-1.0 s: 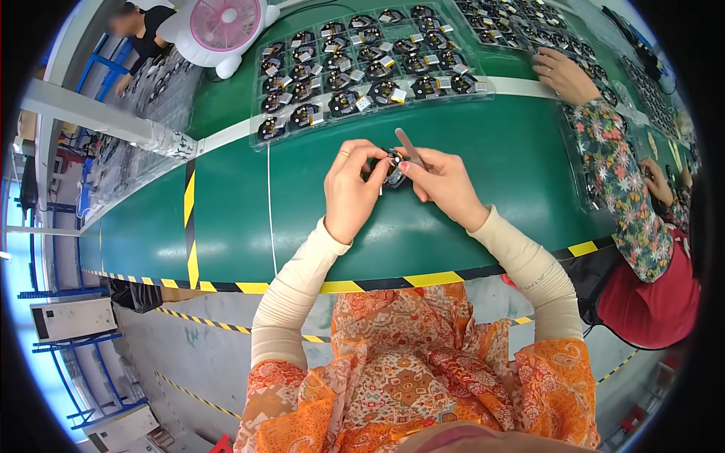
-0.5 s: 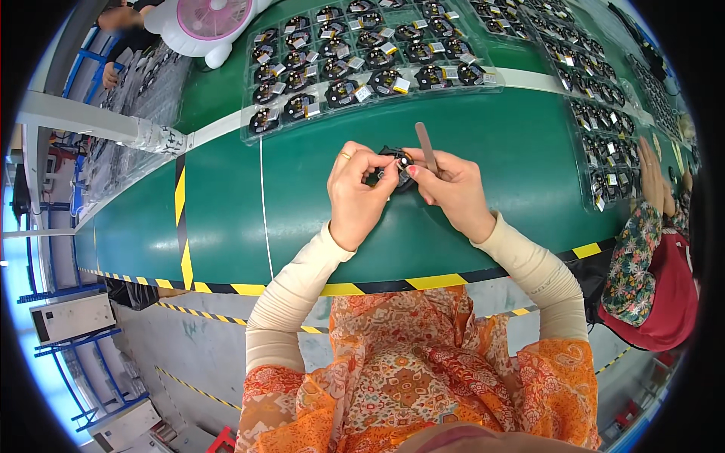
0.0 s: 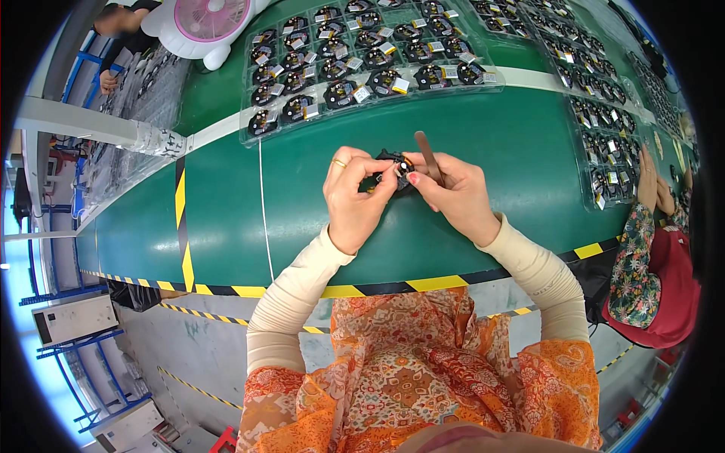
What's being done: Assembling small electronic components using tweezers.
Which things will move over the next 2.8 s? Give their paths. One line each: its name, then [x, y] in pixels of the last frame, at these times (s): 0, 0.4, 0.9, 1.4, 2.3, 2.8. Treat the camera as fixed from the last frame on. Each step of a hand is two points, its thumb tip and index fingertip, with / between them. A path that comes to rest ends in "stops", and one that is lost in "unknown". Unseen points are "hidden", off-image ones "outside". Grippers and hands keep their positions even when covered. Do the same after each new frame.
metal tweezers: [431, 161] [429, 160] [426, 194] [494, 148] [439, 160] [435, 178]
left hand: [389, 169]/[383, 166] [395, 168]/[391, 144] [392, 167]/[404, 149] [387, 162]/[396, 150] [382, 161]/[390, 154] [379, 158]/[386, 152]
right hand: [413, 176]/[405, 159] [415, 177]/[409, 153] [418, 188]/[412, 175] [474, 127]/[451, 132] [433, 155]/[420, 148] [424, 175]/[414, 164]

